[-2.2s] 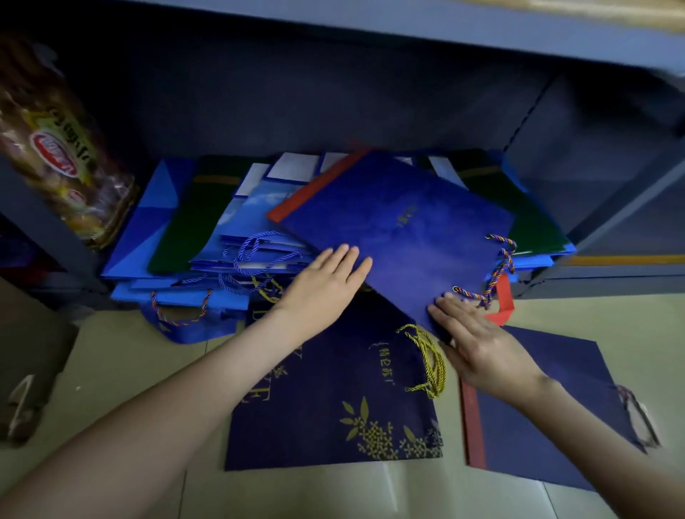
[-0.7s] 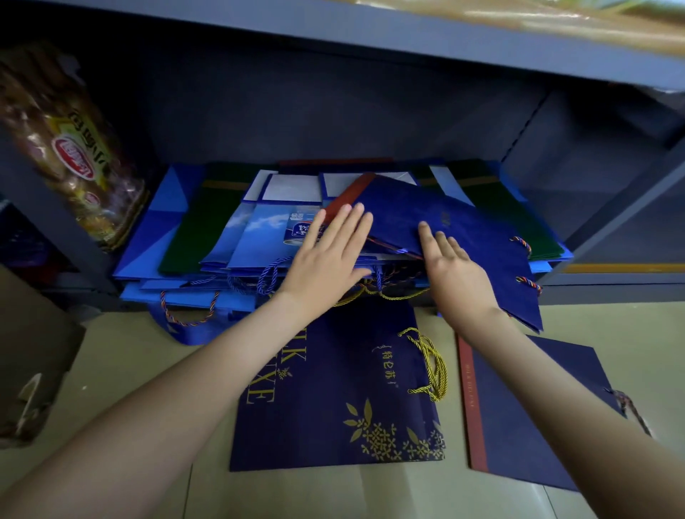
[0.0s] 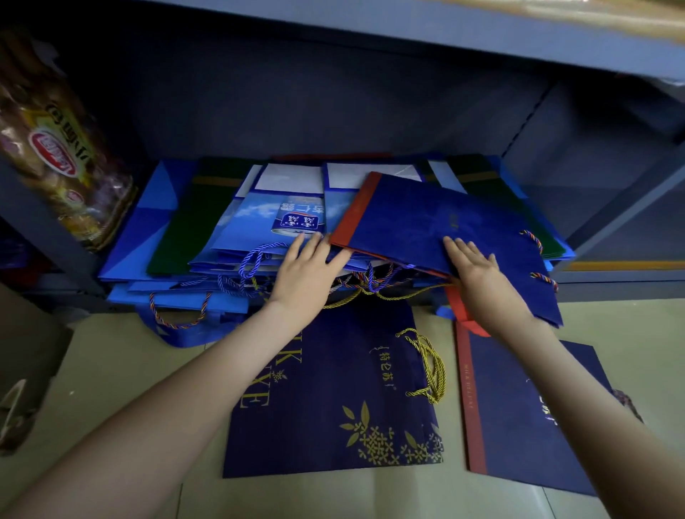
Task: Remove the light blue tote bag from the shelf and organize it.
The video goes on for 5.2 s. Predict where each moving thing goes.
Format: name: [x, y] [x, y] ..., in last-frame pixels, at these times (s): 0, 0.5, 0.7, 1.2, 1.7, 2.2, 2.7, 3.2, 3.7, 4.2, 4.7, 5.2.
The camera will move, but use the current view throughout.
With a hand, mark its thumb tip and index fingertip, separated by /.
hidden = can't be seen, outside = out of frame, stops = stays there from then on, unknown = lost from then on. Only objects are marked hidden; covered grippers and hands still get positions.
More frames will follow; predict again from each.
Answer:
navy paper bag with red stripe: [444, 233] [436, 214] [436, 211] [447, 218] [459, 197] [452, 233] [513, 235] [622, 364] [561, 403] [539, 392] stops
light blue bag with white panel: [345, 198] [345, 198] [348, 206] [348, 211] [366, 225] [337, 219] [337, 219] [337, 219] [337, 219] [337, 219] [333, 217] [327, 258]
left hand: [319, 264]/[350, 236] [384, 247]/[375, 221] [385, 246]/[374, 233] [342, 255]/[349, 244] [299, 248]/[318, 239] [382, 298]/[393, 243] [402, 282]/[423, 236] [575, 430]/[570, 419] [501, 453]/[531, 443] [471, 324]/[505, 296] [302, 293]/[311, 238] [272, 311]/[288, 286]
right hand: [456, 278]/[451, 232] [412, 258]/[430, 203] [414, 260]/[423, 213] [440, 252]/[443, 214] [485, 205]/[493, 190] [440, 295]/[453, 274] [542, 315]/[522, 260] [681, 473]/[643, 410] [586, 476]/[570, 424] [524, 358]/[523, 324] [353, 297]/[337, 248] [406, 326]/[364, 299]

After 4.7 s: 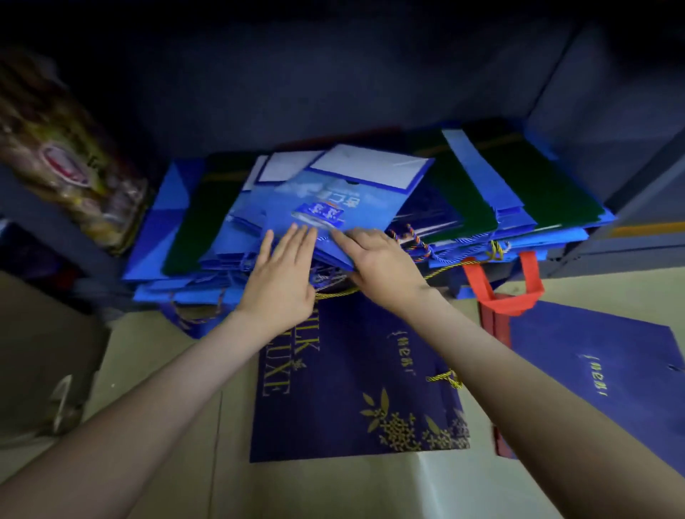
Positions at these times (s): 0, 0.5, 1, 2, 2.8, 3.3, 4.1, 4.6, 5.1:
light blue bag with white panel: [337, 201] [331, 244] [330, 257] [180, 415] [165, 426] [167, 433] stops
light blue bag with white panel: [273, 182] [273, 182] [273, 182] [273, 182] [273, 182] [312, 202] [271, 291] [179, 402] [170, 437]
left hand: [306, 281]/[310, 225] [275, 301]/[291, 275] [353, 336]/[356, 275] [177, 358]/[162, 349] [259, 441]/[243, 383] [286, 273]/[273, 222] [210, 321]/[245, 296] [187, 423]/[205, 402] [215, 459]/[230, 440]
right hand: [359, 282]/[339, 233] [414, 309]/[369, 284] [414, 292]/[399, 267] [276, 348]/[277, 314] [334, 424]/[323, 373] [339, 264]/[321, 217] [386, 316]/[329, 270] [261, 441]/[233, 408] [295, 484]/[254, 448]

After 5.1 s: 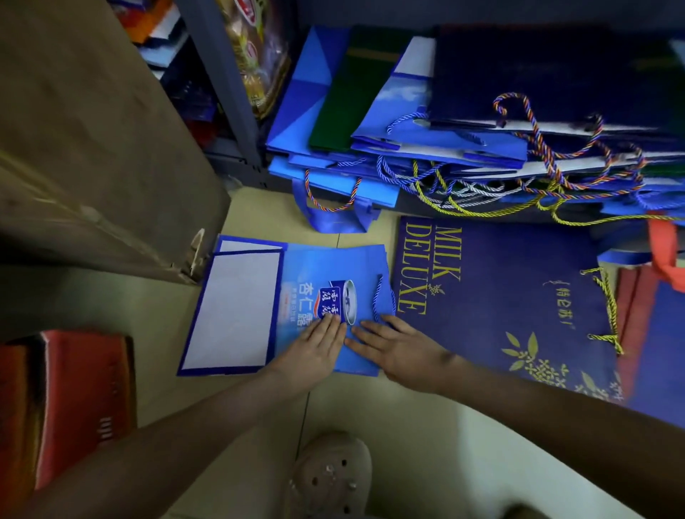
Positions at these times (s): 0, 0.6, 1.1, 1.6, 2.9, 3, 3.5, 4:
light blue bag with white panel: [289, 308] [287, 296] [307, 282] stops
navy paper bag with red stripe: [535, 80] [535, 80] [535, 80] [548, 76] outside outside outside outside
left hand: [335, 338]/[338, 327] [337, 328]/[332, 303] [448, 191]/[449, 132] [469, 181]/[455, 123] outside outside outside [644, 391]/outside
right hand: [394, 382]/[360, 340] [376, 318]/[354, 274] [510, 182]/[530, 123] [580, 146]/[577, 145] outside outside outside outside

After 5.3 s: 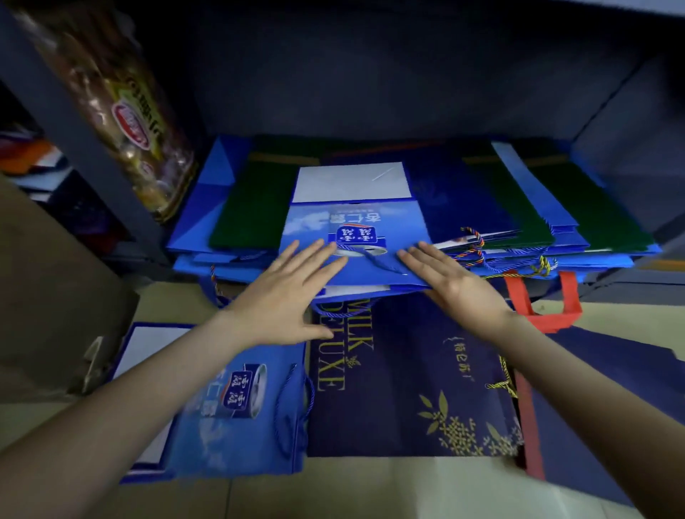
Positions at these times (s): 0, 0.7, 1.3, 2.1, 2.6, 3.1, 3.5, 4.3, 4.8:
light blue bag with white panel: [355, 225] [363, 254] [373, 266] [181, 419] [176, 422] [331, 421] stops
navy paper bag with red stripe: [449, 193] [449, 193] [449, 193] [449, 193] [449, 193] [404, 203] [428, 256] outside [663, 440]
left hand: [336, 330]/[340, 253] [333, 336]/[342, 309] [321, 295]/[338, 271] [155, 450]/[201, 406] [257, 378]/[258, 343] [300, 306]/[312, 249] [364, 286]/[380, 261] [625, 370]/[622, 349] [508, 407]/[559, 388]
right hand: [426, 290]/[406, 252] [354, 351]/[374, 271] [379, 351]/[385, 278] [275, 465]/[239, 416] [358, 320]/[333, 274] [424, 276]/[406, 236] [559, 322]/[506, 299] outside [679, 501]/[647, 429]

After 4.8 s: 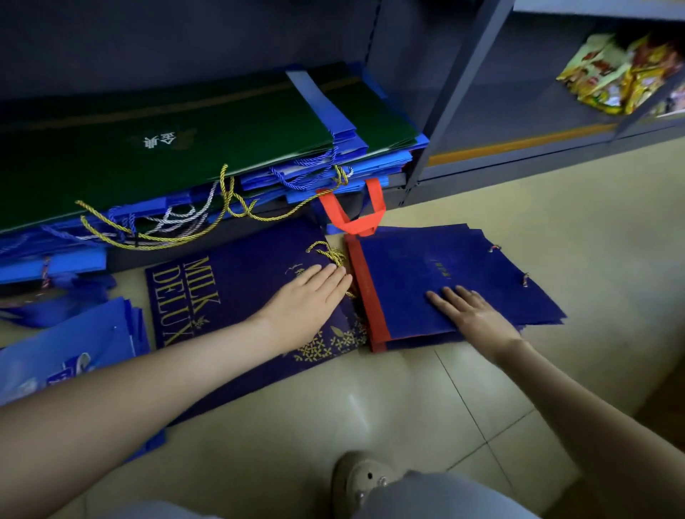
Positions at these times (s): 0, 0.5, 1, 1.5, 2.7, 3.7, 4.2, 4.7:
navy paper bag with red stripe: [444, 284] [429, 265] stops
green bag with gold stripe: [161, 144] [161, 144] [166, 147] [175, 168] [372, 174] [479, 237] [543, 279] [548, 282]
left hand: [323, 300]/[354, 269] [212, 230]/[226, 171] [142, 212]/[149, 171] [134, 188]/[157, 173] [326, 197]/[336, 193] [443, 275]/[428, 268] [455, 300]/[471, 283] [426, 344]/[443, 289]
right hand: [462, 322]/[434, 280] [371, 247]/[350, 213] [272, 214]/[239, 165] [218, 191]/[196, 139] [423, 242]/[386, 158] [453, 293]/[461, 245] [540, 353]/[519, 309] [463, 329]/[466, 282]

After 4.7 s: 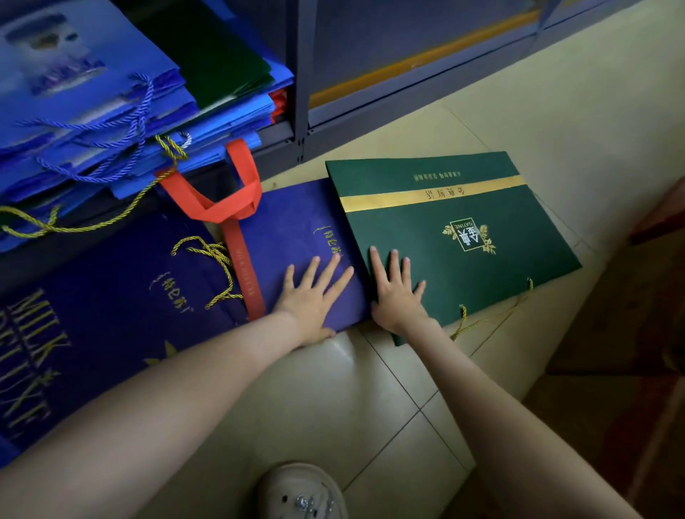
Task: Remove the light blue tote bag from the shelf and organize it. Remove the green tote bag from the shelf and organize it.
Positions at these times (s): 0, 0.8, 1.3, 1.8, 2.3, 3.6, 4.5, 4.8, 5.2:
green bag with gold stripe: [455, 238] [525, 254] [524, 251] [420, 236] hidden hidden hidden hidden hidden
light blue bag with can picture: [64, 64] [64, 64] [64, 64] [64, 64] [95, 78] outside outside outside outside
left hand: [338, 331]/[347, 264] [347, 331]/[348, 272] [348, 315]/[352, 263] [82, 230]/[83, 144] outside outside outside outside outside
right hand: [379, 302]/[376, 248] [420, 294]/[421, 241] [445, 308]/[433, 260] [192, 185]/[157, 104] [84, 186]/[31, 112] outside outside outside outside

